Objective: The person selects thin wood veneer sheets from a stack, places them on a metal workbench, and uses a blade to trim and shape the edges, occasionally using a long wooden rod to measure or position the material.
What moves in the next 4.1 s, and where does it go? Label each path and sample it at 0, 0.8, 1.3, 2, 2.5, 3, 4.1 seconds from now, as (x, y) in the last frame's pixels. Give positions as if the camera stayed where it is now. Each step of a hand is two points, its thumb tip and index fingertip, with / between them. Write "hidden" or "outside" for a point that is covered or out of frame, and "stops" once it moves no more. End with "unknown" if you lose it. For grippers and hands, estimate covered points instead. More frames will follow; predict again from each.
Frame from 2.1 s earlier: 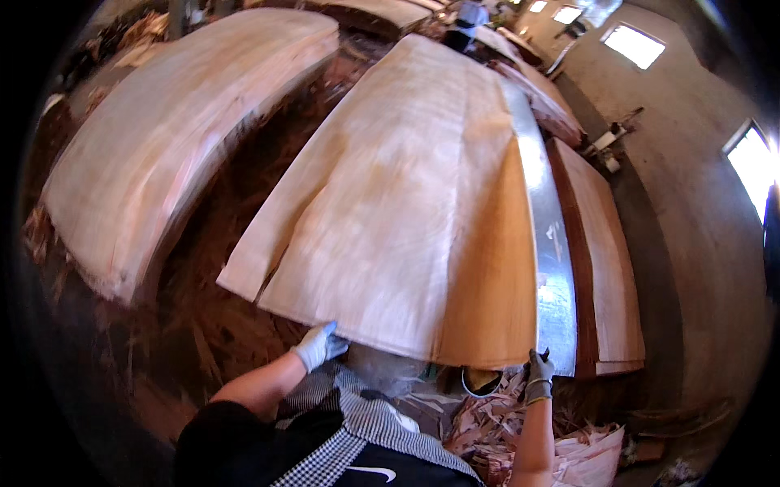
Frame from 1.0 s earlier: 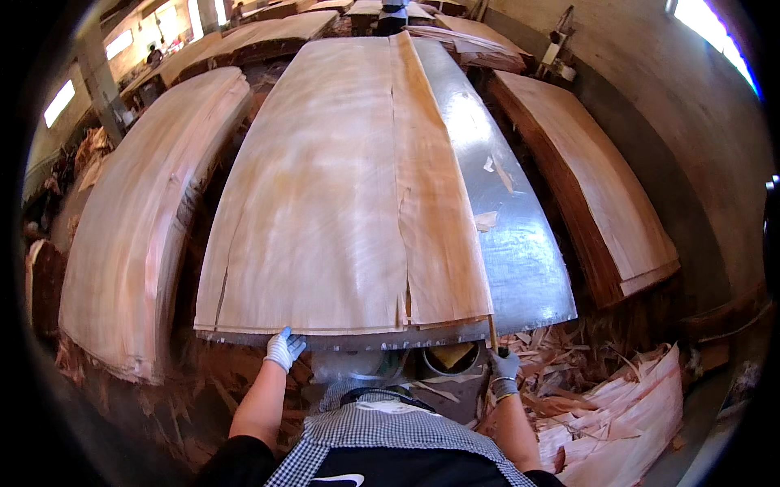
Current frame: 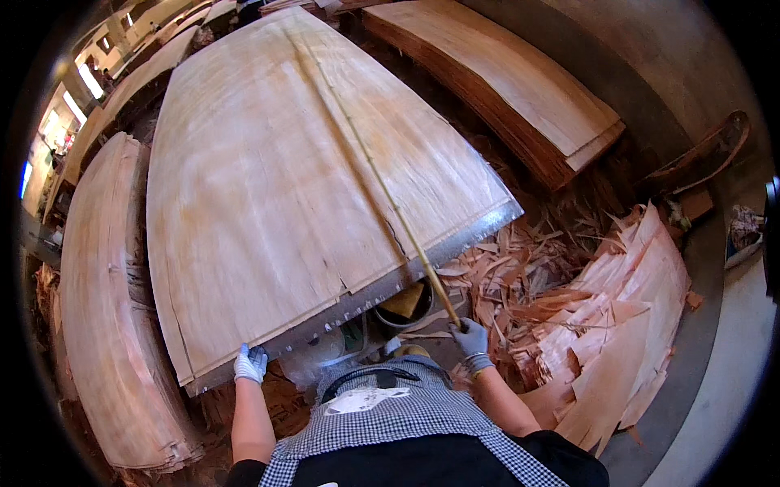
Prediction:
large pale veneer sheet: (305, 189) (279, 204) (224, 240) (255, 233) (277, 207) (277, 204) (223, 217)
long bamboo rod: (372, 168) (330, 194) (303, 187) (303, 207) (307, 209) (290, 192) (276, 170)
left hand: (240, 343)/(247, 345) (254, 346)/(260, 346) (258, 342)/(268, 343) (251, 344)/(261, 347) (235, 350)/(241, 354) (240, 349)/(245, 353) (241, 358)/(244, 359)
right hand: (450, 326)/(456, 323) (426, 357)/(429, 354) (421, 359)/(426, 359) (390, 366)/(396, 364) (382, 375)/(390, 371) (372, 361)/(380, 357) (337, 305)/(341, 303)

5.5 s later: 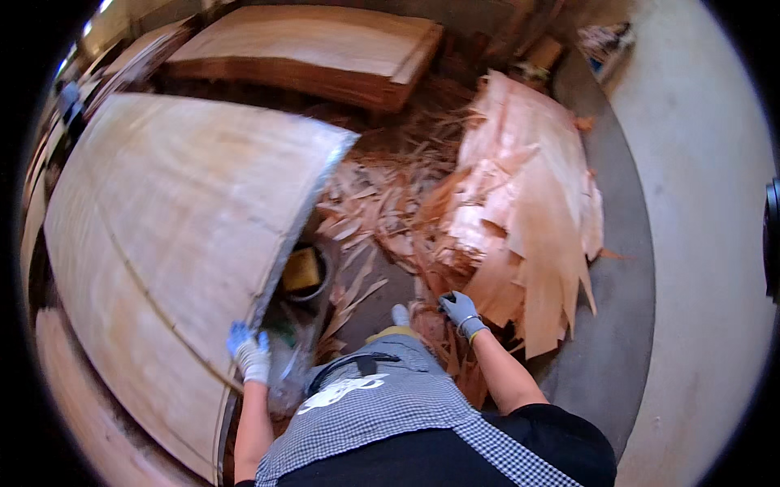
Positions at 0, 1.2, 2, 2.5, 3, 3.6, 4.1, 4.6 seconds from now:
small torn orange veneer piece: (548, 243) (548, 243) (570, 228) (353, 181) (163, 340) (187, 395) (179, 404) (172, 399)
black-handled knife: (448, 297) (520, 281) (598, 242) (402, 296) (320, 371) (287, 398) (276, 416) (239, 404)
left hand: (263, 338)/(240, 324) (392, 326)/(383, 321) (345, 427)/(339, 418) (415, 368)/(334, 318) (251, 386)/(241, 383) (175, 443)/(186, 435) outside/(245, 485) (199, 454)/(206, 454)
right hand: (443, 301)/(444, 300) (542, 269)/(536, 268) (594, 240)/(596, 230) (380, 270)/(361, 244) (138, 405)/(126, 399) (263, 394)/(264, 389) (251, 409)/(256, 406) (213, 401)/(220, 400)

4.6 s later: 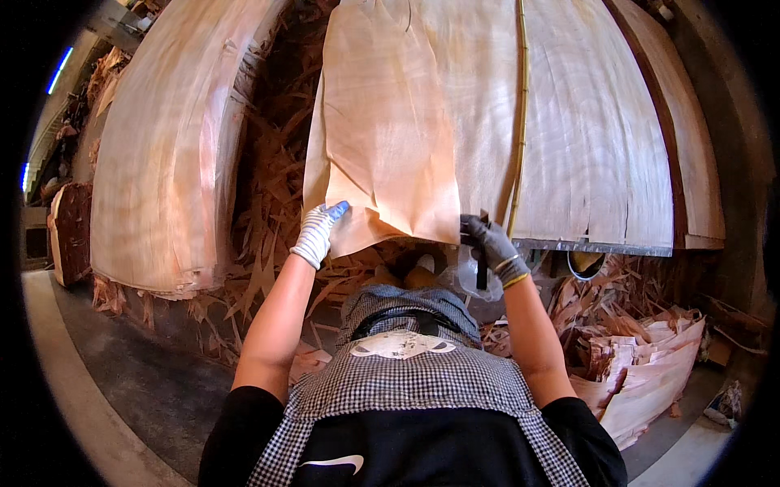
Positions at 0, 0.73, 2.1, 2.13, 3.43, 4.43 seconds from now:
small torn orange veneer piece: (390, 140) (387, 143) (362, 133) stops
black-handled knife: (481, 256) (449, 245) (388, 223) (389, 223) (385, 105) (387, 147)
left hand: (346, 203)/(345, 208) (339, 219)/(323, 203) (362, 212)/(369, 179) (362, 212)/(368, 179) (381, 106)/(396, 95) (376, 135)/(390, 96)
right hand: (468, 222)/(461, 224) (434, 244)/(438, 238) (380, 223)/(393, 229) (379, 223)/(393, 229) (384, 124)/(391, 128) (393, 170)/(401, 169)

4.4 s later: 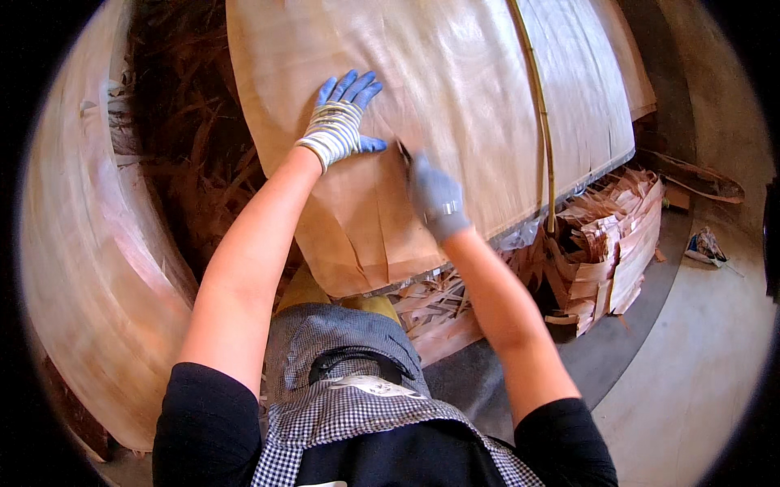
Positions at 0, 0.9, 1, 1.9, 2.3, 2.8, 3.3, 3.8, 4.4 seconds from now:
small torn orange veneer piece: (335, 140) (330, 122) (322, 124) (439, 50) (515, 36) (513, 30) (484, 33) stops
black-handled knife: (405, 156) (397, 206) (392, 204) (385, 205) (414, 242) stops
white tape strip: hidden hidden hidden hidden hidden hidden (548, 234) (565, 201) hidden
left hand: (379, 143)/(379, 84) (286, 90)/(264, 84) (252, 130)/(244, 137) outside outside (604, 62)/(585, 42) (562, 246)/(558, 234) (566, 206)/(560, 199) (561, 203)/(562, 182)
right hand: (416, 177)/(423, 171) (390, 220)/(396, 216) (389, 217)/(394, 213) (393, 217)/(394, 219) (439, 251)/(446, 234) (529, 248)/(532, 234) (543, 258)/(539, 251) (570, 194)/(566, 196) (608, 234)/(607, 236)

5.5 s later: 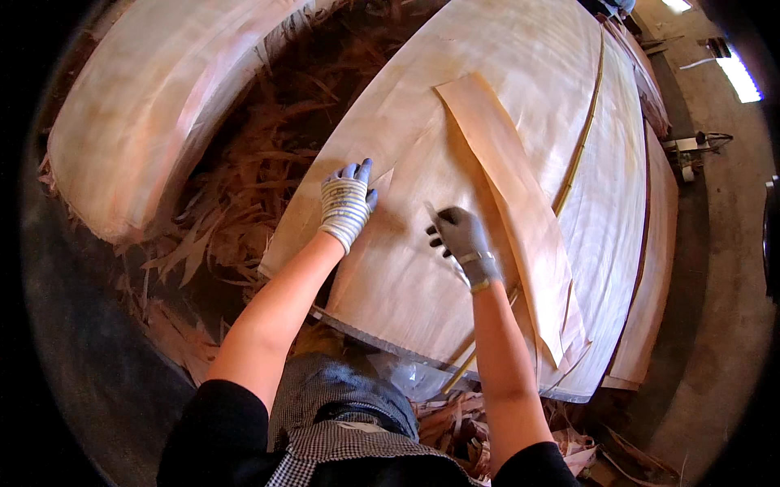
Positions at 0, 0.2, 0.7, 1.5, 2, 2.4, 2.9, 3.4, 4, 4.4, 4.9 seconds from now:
white tape strip: (434, 217) (398, 176) (423, 177) (405, 244) (376, 290) (370, 316) hidden hidden hidden hidden hidden
left hand: (371, 193)/(369, 162) (380, 192)/(385, 159) (387, 188)/(395, 176) (366, 259)/(369, 240) (349, 313)/(347, 293) (349, 326)/(350, 304) (313, 300)/(311, 281) (304, 282)/(288, 255) (301, 280)/(287, 258) (302, 279)/(290, 256) (314, 293)/(309, 268)
right hand: (438, 215)/(436, 224) (407, 178)/(413, 190) (432, 189)/(435, 191) (408, 242)/(412, 242) (390, 279)/(395, 278) (374, 301)/(378, 302) (330, 264)/(340, 263) (319, 265)/(333, 262) (311, 263)/(317, 267) (318, 268)/(336, 269) (323, 273)/(334, 268)

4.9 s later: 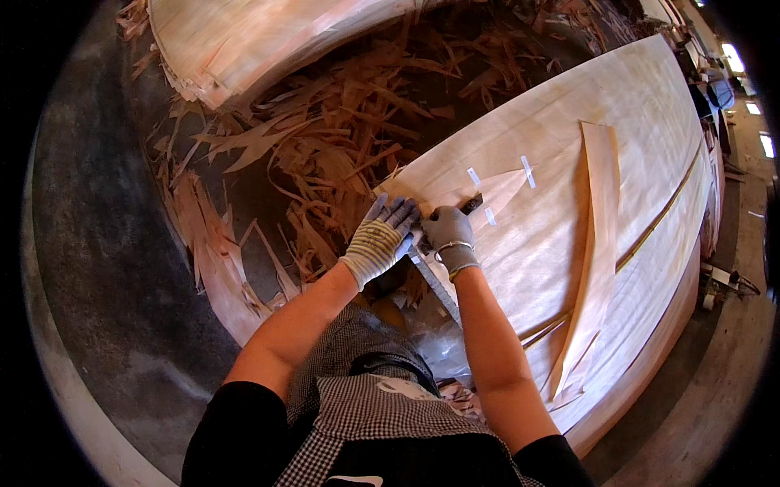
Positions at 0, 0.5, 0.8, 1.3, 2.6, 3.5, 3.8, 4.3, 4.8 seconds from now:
large pale veneer sheet: (570, 219) (570, 219) (565, 224) (584, 228) (591, 364) stops
small torn orange veneer piece: (598, 250) (598, 250) (598, 250) (598, 250) (581, 304) (598, 318) (587, 289) (593, 245) (613, 277)
black-handled knife: (468, 206) (468, 206) (455, 219) (499, 225) (549, 353) (548, 458) (529, 416) (555, 358) (577, 379)
left hand: (408, 237)/(416, 212) (387, 179)/(379, 162) (392, 197)/(383, 180) (467, 188)/(464, 188) (420, 274)/(447, 234) (636, 360)/(631, 352) (656, 331)/(646, 328) (673, 290)/(663, 285) (675, 313)/(669, 298)
right hand: (423, 222)/(433, 223) (398, 248)/(397, 238) (436, 234)/(460, 223) (473, 234)/(480, 227) (547, 359)/(555, 352) (540, 450)/(554, 446) (523, 409)/(525, 400) (559, 355)/(558, 335) (592, 378)/(594, 357)

